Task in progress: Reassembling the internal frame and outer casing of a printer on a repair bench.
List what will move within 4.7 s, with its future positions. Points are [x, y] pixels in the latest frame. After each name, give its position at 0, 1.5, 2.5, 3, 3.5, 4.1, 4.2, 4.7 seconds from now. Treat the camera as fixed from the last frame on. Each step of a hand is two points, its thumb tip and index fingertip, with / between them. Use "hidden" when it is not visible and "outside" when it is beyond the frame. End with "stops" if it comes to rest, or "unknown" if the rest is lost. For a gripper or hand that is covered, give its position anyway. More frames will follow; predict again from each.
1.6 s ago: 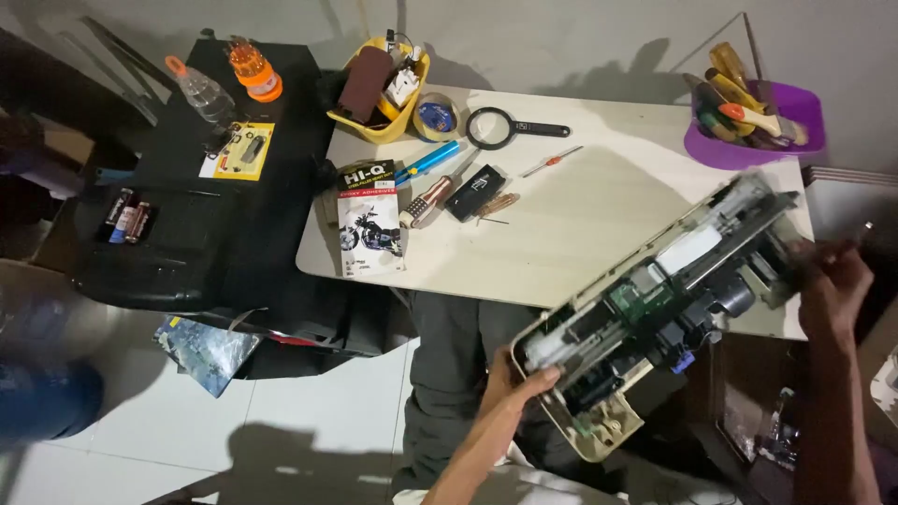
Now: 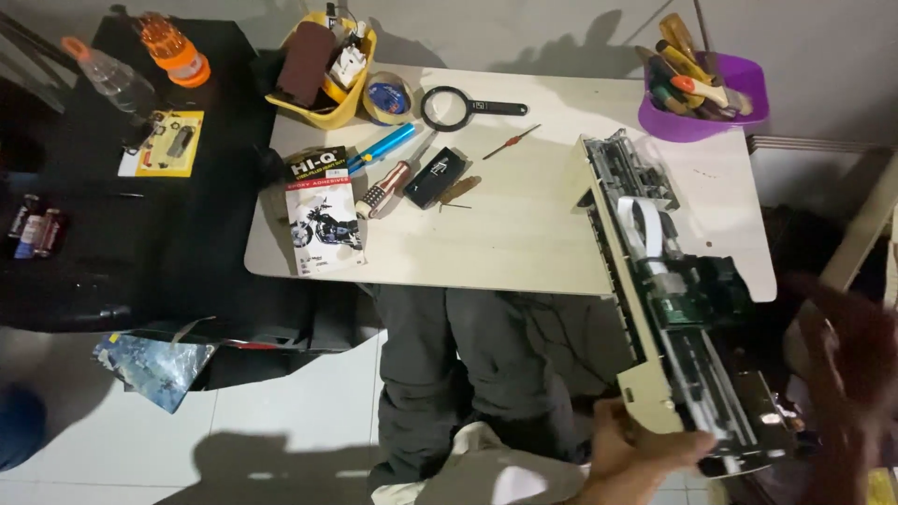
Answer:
beige printer chassis with exposed mechanism: [673, 302] [742, 261] [749, 241] [692, 218] [697, 186] [693, 205] [684, 212] [673, 222]
left hand: [614, 413]/[683, 429] [751, 365]/[719, 359] [610, 176]/[578, 125] [570, 177]/[511, 138] [582, 162]/[523, 126] [572, 184]/[521, 127] [564, 191]/[512, 134] [550, 204]/[499, 148]
right hand: [803, 323]/[817, 305] [762, 395]/[888, 374] [795, 381]/outside [787, 339]/[877, 269] [803, 293]/[873, 230] [786, 316]/[866, 265] [778, 318]/[858, 273] [773, 332]/[853, 283]

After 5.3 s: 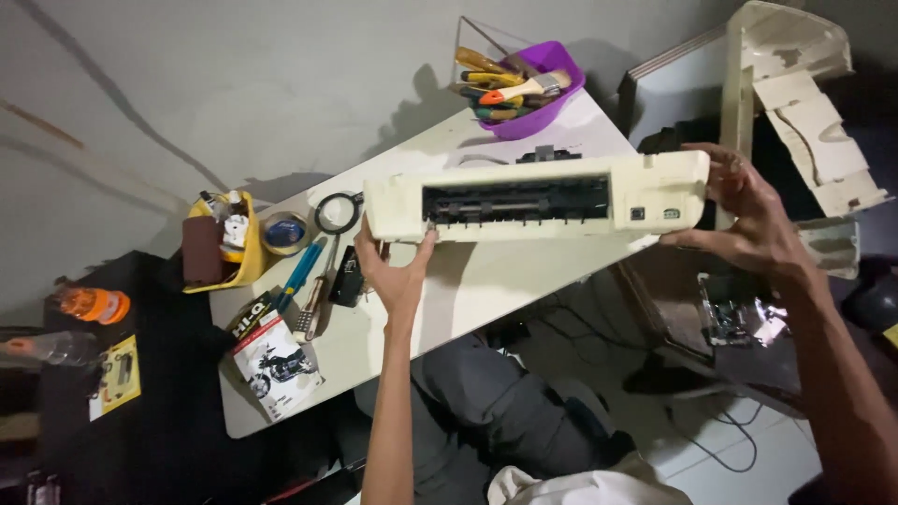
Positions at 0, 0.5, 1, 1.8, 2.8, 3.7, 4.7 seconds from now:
beige printer chassis with exposed mechanism: [533, 198] [538, 178] [535, 172] [530, 171] [540, 209] [545, 236] [544, 236]
left hand: [430, 235]/[365, 209] [424, 203]/[370, 187] [425, 192]/[374, 180] [426, 192]/[372, 180] [425, 243]/[360, 219] [436, 271]/[372, 252] [438, 272]/[375, 254]
right hand: [673, 243]/[687, 153] [674, 201]/[680, 131] [678, 187]/[682, 129] [679, 188]/[695, 150] [674, 253]/[688, 156] [676, 284]/[696, 191] [681, 278]/[699, 190]

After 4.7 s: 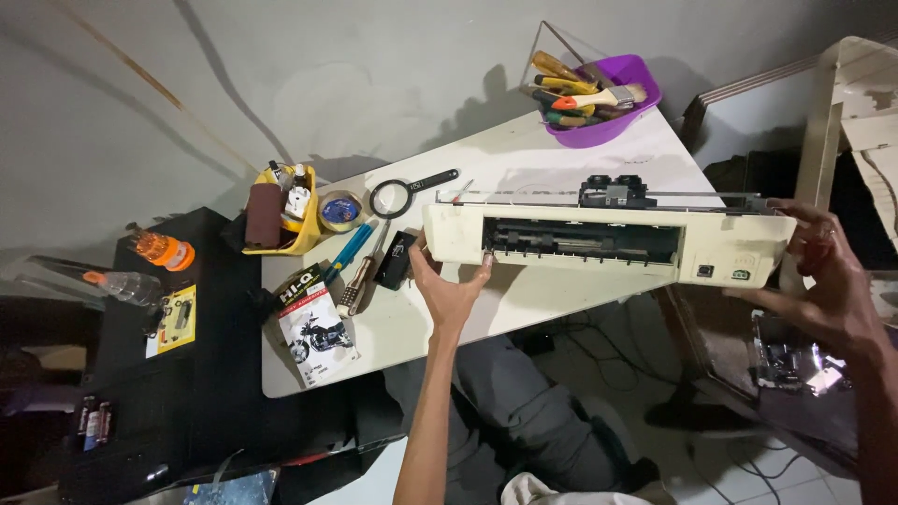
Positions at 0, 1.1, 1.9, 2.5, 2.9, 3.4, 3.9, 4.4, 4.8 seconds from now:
right hand: [742, 298]/[778, 210] [745, 303]/[777, 219] [744, 294]/[780, 225] [726, 270]/[761, 188] [725, 267]/[760, 183] [726, 267]/[759, 185] [725, 267]/[758, 188] stops

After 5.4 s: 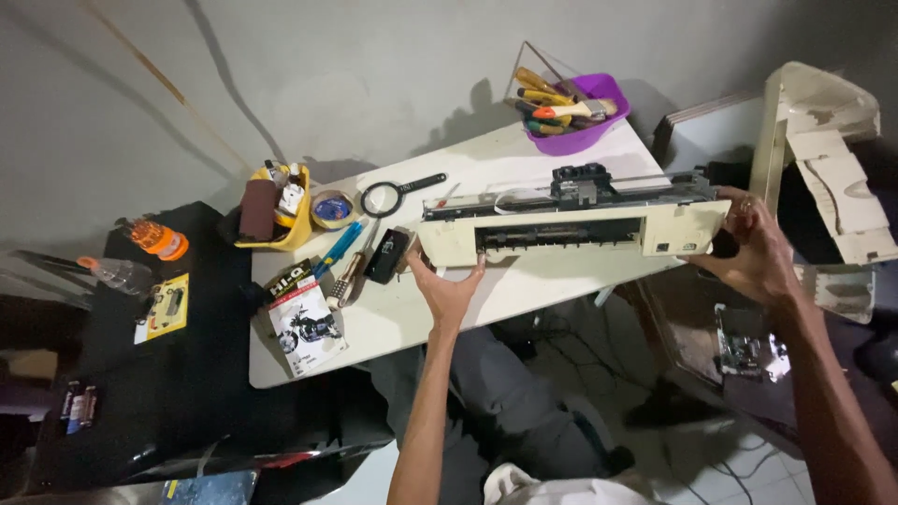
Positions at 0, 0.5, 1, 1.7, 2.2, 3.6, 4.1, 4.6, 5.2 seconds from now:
beige printer chassis with exposed mechanism: [572, 223] [565, 230] [555, 234] [575, 240] [575, 236] [596, 287] [567, 252] [557, 237] [569, 229]
small red-handled screwdriver: hidden [715, 260] [702, 283] [680, 169] [642, 174] [679, 373] [567, 336] [542, 322] [588, 336]
left hand: [480, 255]/[423, 234] [478, 260]/[412, 243] [475, 263]/[411, 244] [524, 295]/[501, 270] [533, 265]/[519, 287] [561, 224]/[565, 209] [575, 186]/[587, 193] [559, 178]/[575, 179] [538, 215]/[538, 187]
right hand: [690, 259]/[717, 193] [675, 277]/[715, 223] [670, 296]/[697, 273] [676, 193]/[672, 185] [639, 194]/[656, 199] [635, 392]/[641, 395] [529, 343]/[545, 364] [516, 325]/[519, 331] [580, 338]/[567, 366]

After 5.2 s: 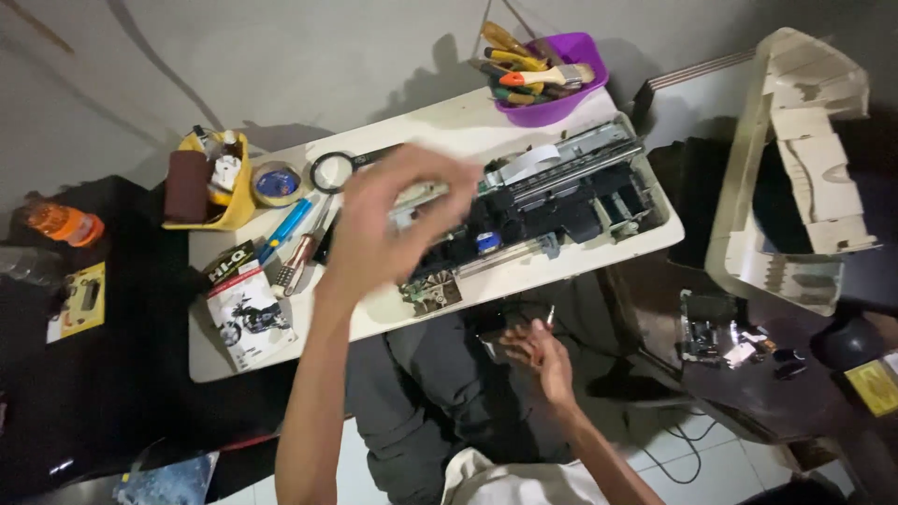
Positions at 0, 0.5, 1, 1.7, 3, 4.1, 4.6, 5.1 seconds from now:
small red-handled screwdriver: [547, 323] [517, 348] [529, 377] [518, 392] [452, 412] [506, 388] [569, 353] [671, 156]
right hand: [538, 325]/[525, 352] [497, 348]/[502, 370] [517, 380]/[515, 405] [507, 392]/[525, 407] [441, 415]/[466, 424] [494, 389]/[512, 403] [557, 354]/[568, 373] [656, 163]/[661, 158]

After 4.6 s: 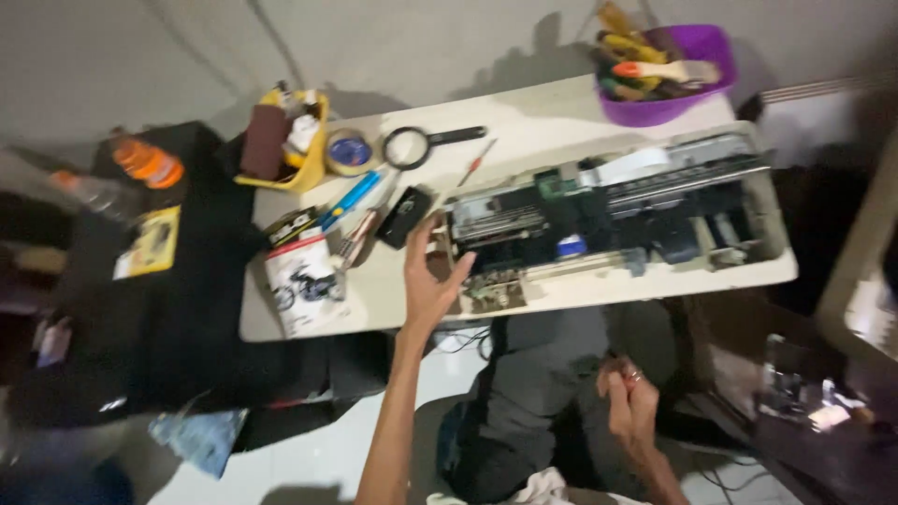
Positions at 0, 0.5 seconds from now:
small red-handled screwdriver: [627, 375] [800, 175]
right hand: [614, 373]/[624, 395] [779, 180]/[785, 175]

